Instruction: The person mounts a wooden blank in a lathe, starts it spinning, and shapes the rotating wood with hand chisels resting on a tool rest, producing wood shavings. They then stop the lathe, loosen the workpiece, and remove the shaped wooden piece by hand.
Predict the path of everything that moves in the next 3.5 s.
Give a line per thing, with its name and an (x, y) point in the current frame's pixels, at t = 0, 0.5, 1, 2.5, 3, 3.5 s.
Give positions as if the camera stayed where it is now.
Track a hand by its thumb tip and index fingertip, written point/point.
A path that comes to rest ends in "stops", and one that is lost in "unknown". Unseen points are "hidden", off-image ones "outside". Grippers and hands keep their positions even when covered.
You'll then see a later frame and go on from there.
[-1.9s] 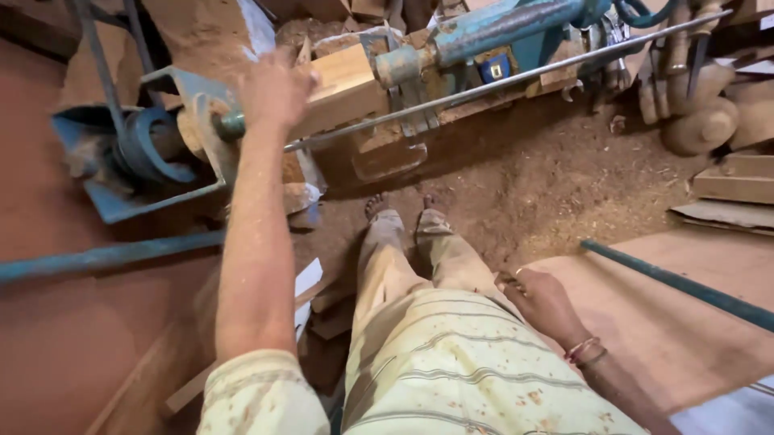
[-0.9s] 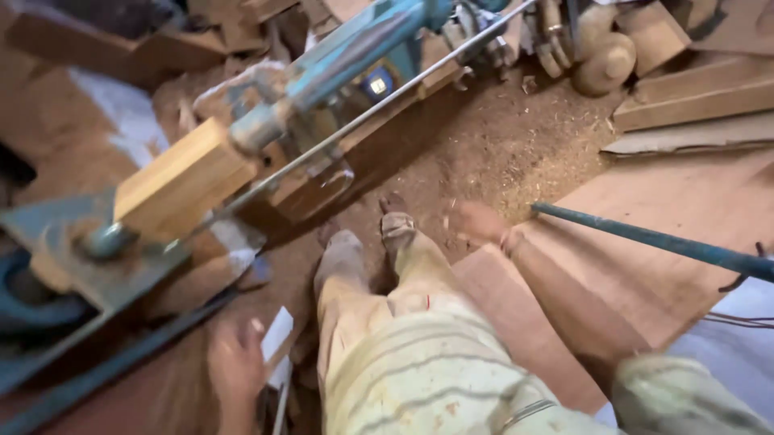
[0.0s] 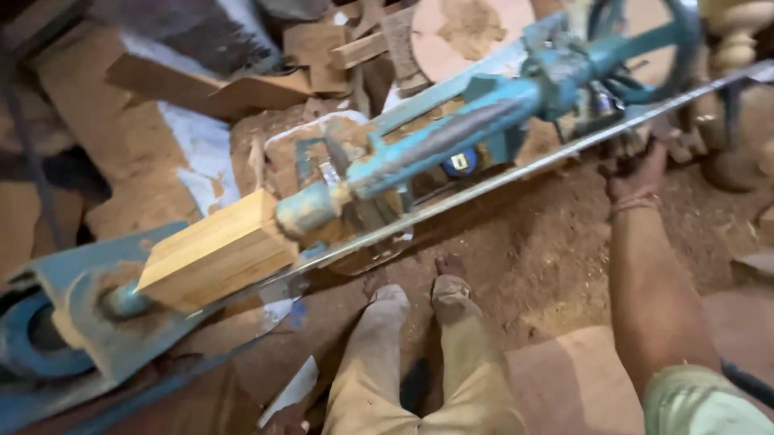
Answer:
lathe drive belt: (27, 151) (27, 151) (49, 181) outside stops
blue tailstock handwheel: (645, 46) hidden hidden (534, 160) (561, 126) (556, 119)

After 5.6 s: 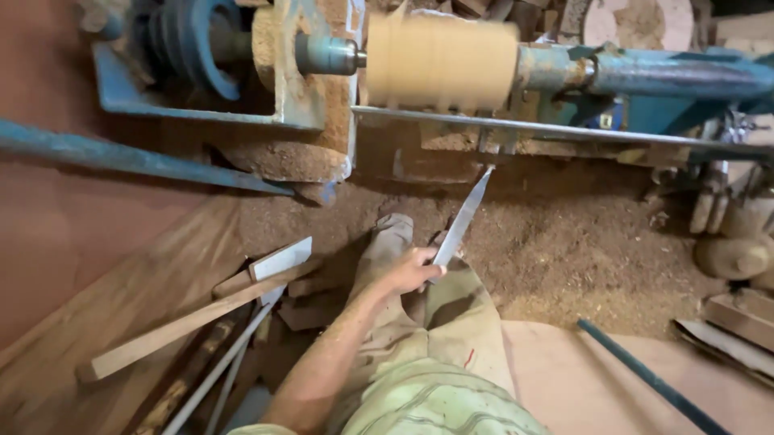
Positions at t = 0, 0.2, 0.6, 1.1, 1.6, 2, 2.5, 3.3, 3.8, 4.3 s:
flat pointed steel chisel: (461, 225) (459, 237) (470, 255) (446, 241) (440, 181) stops
left hand: (444, 270)/(441, 271) (439, 288)/(439, 286) (439, 317)/(440, 312) (441, 207)/(446, 205) (448, 137)/(449, 145) (447, 127)/(451, 133) stops
right hand: (749, 122)/(727, 113) (602, 228)/(592, 214) (469, 283)/(467, 270) (455, 277)/(457, 250) (429, 230)/(453, 194) (427, 224)/(451, 189) (428, 222)/(453, 187) (439, 220)/(458, 182) (444, 221)/(459, 184) (433, 223)/(454, 186)

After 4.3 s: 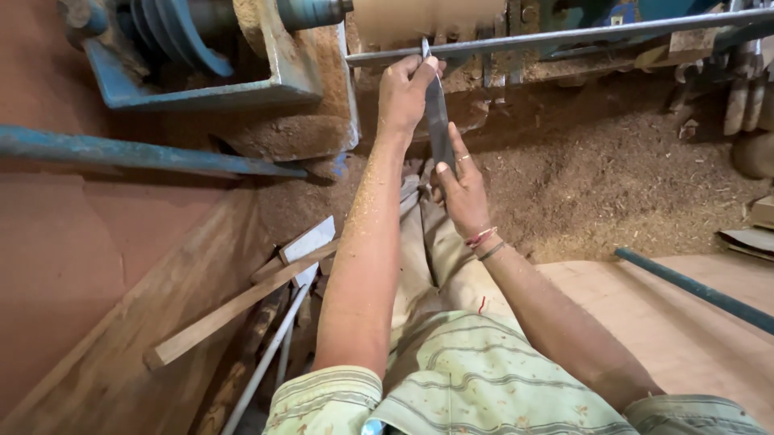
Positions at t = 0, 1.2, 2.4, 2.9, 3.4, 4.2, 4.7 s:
left hand: (433, 59)/(441, 66) (438, 58)/(446, 62) (442, 54)/(445, 70) (447, 66)/(447, 83) (442, 56)/(446, 70) stops
right hand: (437, 167)/(454, 123) (453, 161)/(464, 118) (434, 166)/(453, 124) (420, 176)/(446, 135) (435, 169)/(455, 125) (448, 165)/(463, 119) (446, 167)/(461, 122)

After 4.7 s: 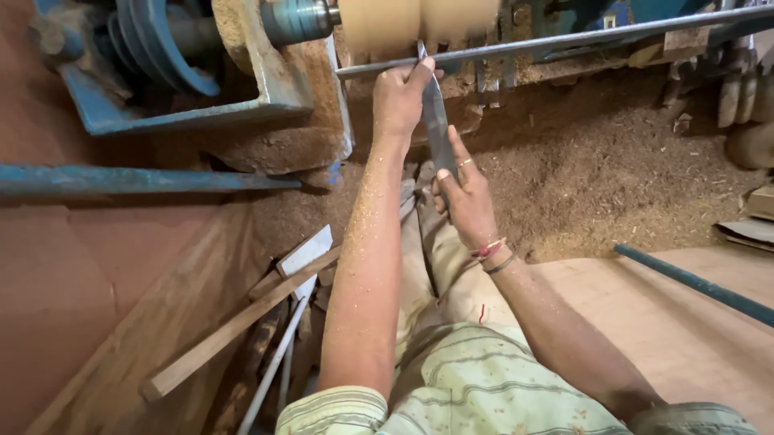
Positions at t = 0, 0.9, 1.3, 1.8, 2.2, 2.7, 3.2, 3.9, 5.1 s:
flat pointed steel chisel: (437, 121) (436, 121) (434, 121) (502, 80) (503, 62) (503, 62) (503, 62) (503, 62) hidden
gouge with blue-banded handle: hidden hidden hidden hidden hidden hidden hidden outside (639, 195)
left hand: (432, 59)/(440, 74) (437, 62)/(445, 77) (433, 65)/(443, 80) (373, 242)/(367, 251) (379, 251)/(371, 262) (389, 249)/(381, 252) (429, 223)/(425, 222) (412, 236)/(402, 240) (538, 215)/(529, 204)
right hand: (440, 174)/(454, 128) (434, 176)/(453, 130) (441, 179)/(456, 131) (503, 114)/(509, 110) (537, 100)/(548, 81) (500, 101)/(501, 99) (506, 163)/(504, 155) outside (663, 263)/(645, 253)

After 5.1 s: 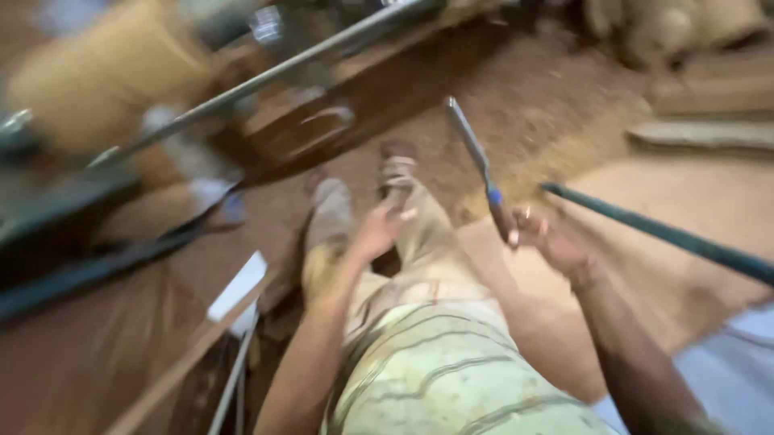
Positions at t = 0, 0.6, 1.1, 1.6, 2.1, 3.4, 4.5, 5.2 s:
gouge with blue-banded handle: (484, 175) (287, 175) (287, 148) (305, 145) (293, 142) (312, 122) (299, 129) (313, 117)
left hand: (409, 220)/(403, 210) (277, 154)/(293, 159) (280, 114)/(291, 136) (300, 101)/(298, 125) (270, 100)/(296, 120) (304, 77)/(316, 99) (284, 75)/(297, 104) (299, 63)/(311, 100)
right hand: (521, 233)/(508, 226) (310, 226)/(303, 196) (308, 190)/(312, 166) (320, 182)/(325, 162) (318, 181)/(323, 151) (328, 173)/(332, 145) (319, 176)/(324, 153) (333, 168)/(336, 149)

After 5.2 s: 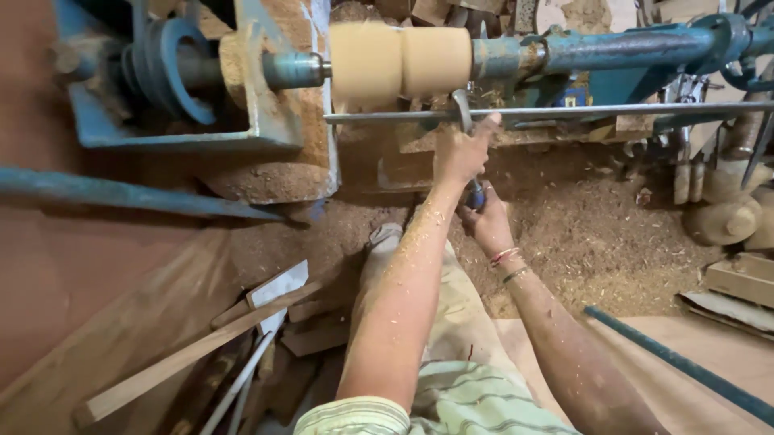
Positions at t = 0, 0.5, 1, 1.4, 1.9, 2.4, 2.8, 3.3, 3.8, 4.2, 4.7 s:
gouge with blue-banded handle: (469, 160) (441, 167) (452, 166) (458, 164) (470, 161) (478, 162) (440, 167) (449, 169) (459, 165) (463, 165) (470, 163)
left hand: (497, 115)/(480, 146) (456, 120)/(457, 142) (472, 118)/(458, 147) (480, 115)/(470, 149) (493, 110)/(479, 144) (503, 110)/(490, 149) (450, 121)/(454, 143) (470, 119)/(462, 149) (481, 115)/(472, 147) (487, 114)/(476, 149) (494, 110)/(483, 150)
right hand: (458, 207)/(465, 192) (438, 209)/(455, 179) (444, 212)/(456, 187) (448, 210)/(458, 185) (459, 210)/(468, 181) (466, 209)/(474, 191) (439, 205)/(454, 184) (443, 212)/(460, 181) (456, 213)/(462, 186) (454, 211)/(463, 191) (460, 211)/(469, 191)

